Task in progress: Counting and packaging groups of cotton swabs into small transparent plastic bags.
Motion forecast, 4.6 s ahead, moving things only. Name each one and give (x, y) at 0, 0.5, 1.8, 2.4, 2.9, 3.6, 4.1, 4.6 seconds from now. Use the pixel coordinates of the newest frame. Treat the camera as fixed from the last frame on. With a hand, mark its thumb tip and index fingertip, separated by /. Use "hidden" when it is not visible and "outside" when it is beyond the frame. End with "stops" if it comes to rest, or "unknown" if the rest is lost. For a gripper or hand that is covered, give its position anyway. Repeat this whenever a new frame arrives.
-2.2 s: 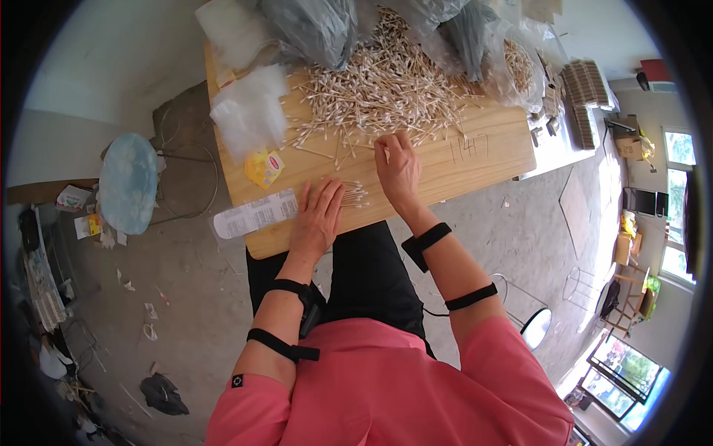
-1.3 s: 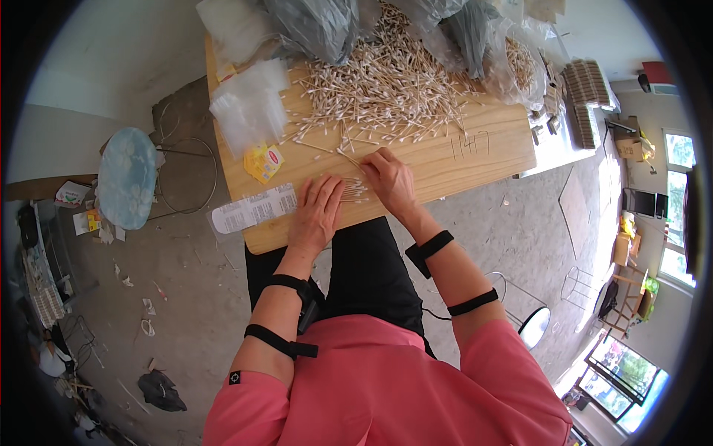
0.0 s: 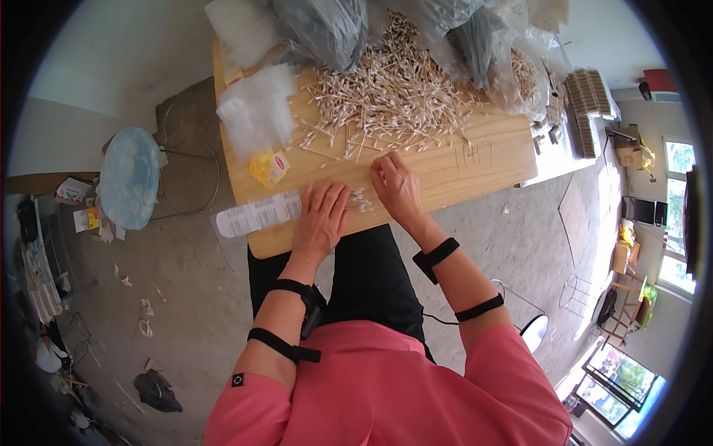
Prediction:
bunch of cotton swabs: (353, 201) (353, 201) (342, 193) (341, 191) (339, 191) (344, 196) (322, 204) (297, 202)
left hand: (346, 213)/(347, 187) (346, 212)/(348, 185) (341, 213)/(336, 171) (337, 211)/(333, 168) (342, 210)/(336, 164) (342, 191)/(326, 163) (309, 191)/(297, 166) (312, 249)/(288, 212)
right hand: (375, 167)/(378, 167) (352, 143)/(350, 140) (341, 206)/(354, 173) (347, 201)/(356, 167) (338, 202)/(349, 167) (358, 186)/(357, 161) (344, 185)/(335, 166) (309, 224)/(306, 187)

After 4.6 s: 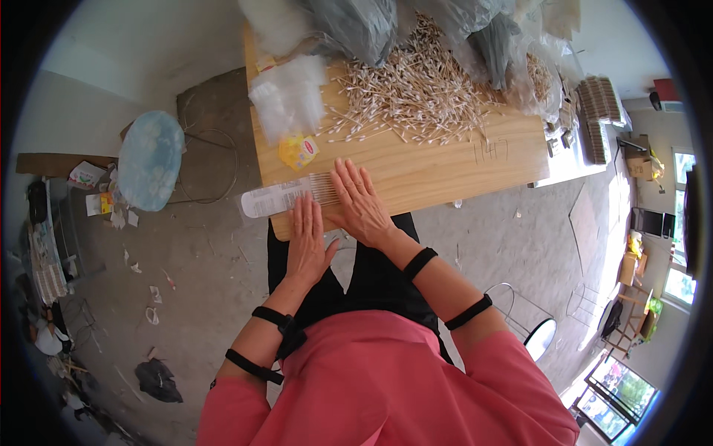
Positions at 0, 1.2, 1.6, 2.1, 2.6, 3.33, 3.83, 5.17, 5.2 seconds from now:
bunch of cotton swabs: (323, 187) (327, 185) (320, 188) (296, 193) (285, 196) (288, 197) (283, 196) stops
left hand: (333, 236)/(314, 197) (295, 209)/(284, 205) (292, 198)/(285, 200) (287, 203)/(282, 207) (274, 204)/(258, 200) (269, 191)/(270, 189) (276, 195)/(273, 192) stops
right hand: (333, 210)/(333, 174) (344, 198)/(337, 170) (336, 201)/(330, 174) (314, 206)/(302, 179) (306, 205)/(293, 182) (314, 181)/(306, 161) (295, 221)/(290, 189) (290, 193)/(294, 191) (289, 193)/(294, 191)

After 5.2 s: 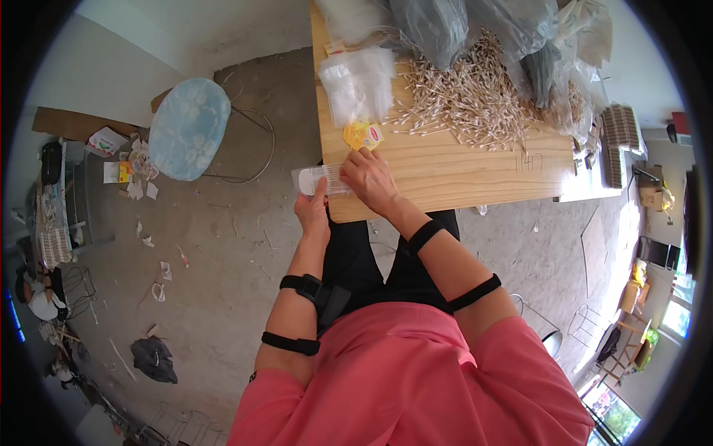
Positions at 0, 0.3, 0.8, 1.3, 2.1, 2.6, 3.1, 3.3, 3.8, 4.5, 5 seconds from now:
yellow label card: hidden hidden hidden hidden hidden hidden hidden hidden hidden (369, 136) (351, 178)
left hand: (324, 177)/(321, 178) (323, 177)/(320, 178) (323, 176)/(320, 175) (324, 177)/(319, 176) (313, 168)/(312, 175) (325, 204)/(309, 172) (296, 176)/(305, 178) (303, 175)/(313, 179) (297, 163)/(305, 178) (294, 180)/(285, 168) (336, 192)/(327, 178)
right hand: (343, 177)/(348, 175) (347, 179)/(349, 177) (348, 181)/(348, 179) (350, 174)/(349, 174) (356, 174)/(346, 156) (349, 196)/(344, 169) (360, 170)/(355, 149) (349, 172)/(342, 152) (363, 157)/(357, 141) (368, 142)/(390, 132) (366, 169)/(367, 178)

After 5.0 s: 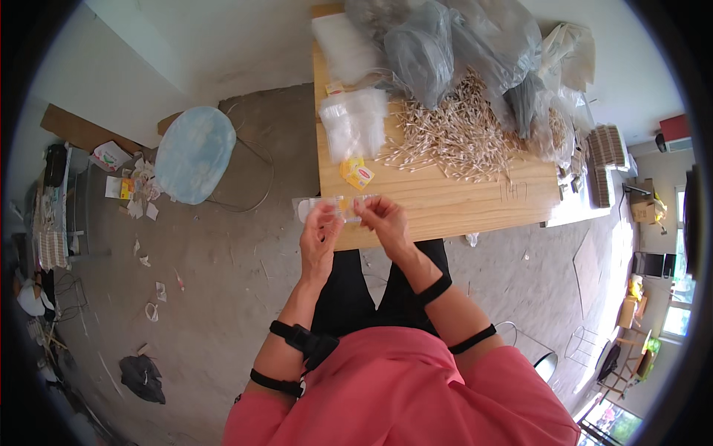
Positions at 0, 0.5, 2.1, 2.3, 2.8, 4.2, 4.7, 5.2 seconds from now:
yellow label card: (348, 209) (349, 228) (348, 206) (344, 207) (339, 209) (329, 208) stops
left hand: (334, 221)/(326, 207) (326, 232)/(320, 226) (317, 208)/(314, 207) (316, 208)/(314, 208) (308, 208)/(313, 208) (308, 202)/(313, 210) (309, 203)/(312, 211) (303, 200)/(311, 211)
right hand: (362, 200)/(363, 209) (362, 225)/(364, 227) (352, 211)/(356, 200) (344, 209)/(347, 200) (345, 208)/(351, 202) (354, 187)/(350, 204) (348, 191)/(348, 206) (361, 195)/(352, 194)

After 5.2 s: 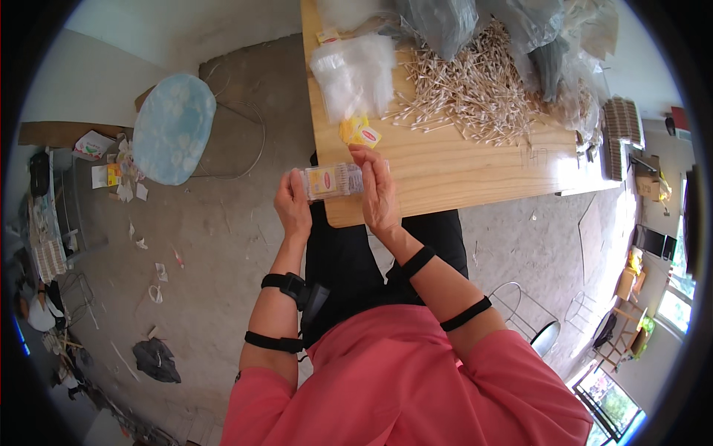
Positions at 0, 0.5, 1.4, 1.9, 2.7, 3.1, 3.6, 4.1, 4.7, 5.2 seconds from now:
bunch of cotton swabs: hidden hidden (418, 173) (418, 175) (431, 184) (433, 183) (437, 181) stops
left hand: (297, 169)/(306, 180) (297, 171)/(301, 180) (399, 150)/(398, 147) (406, 177)/(406, 173) (426, 192)/(427, 172) (422, 196)/(423, 172) (425, 201)/(433, 174) stops
right hand: (365, 161)/(355, 161) (352, 165)/(344, 152) (434, 173)/(437, 170) (429, 151)/(433, 149) (437, 167)/(439, 166) (406, 142)/(412, 139) (453, 141)/(457, 143) (446, 163)/(448, 159) (454, 141)/(457, 142) (451, 128)/(459, 129)

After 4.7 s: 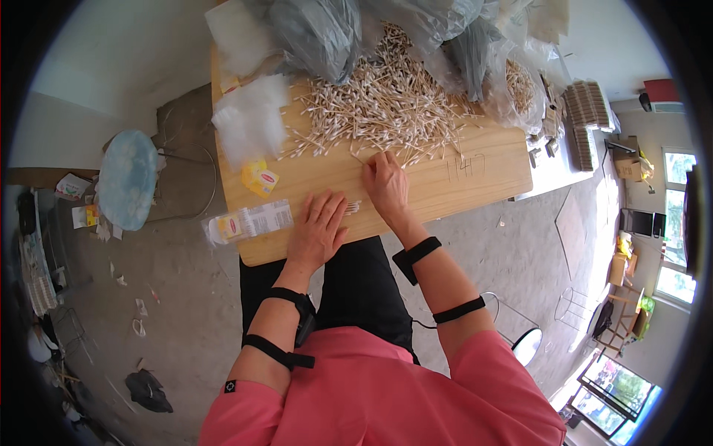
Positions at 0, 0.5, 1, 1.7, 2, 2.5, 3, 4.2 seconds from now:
right hand: (366, 164)/(369, 165) (361, 151)/(370, 151) (352, 186)/(352, 182) (396, 164)/(395, 157) (370, 168)/(371, 162) (403, 191)/(406, 188) (385, 168)/(394, 166) (363, 194)/(364, 188)

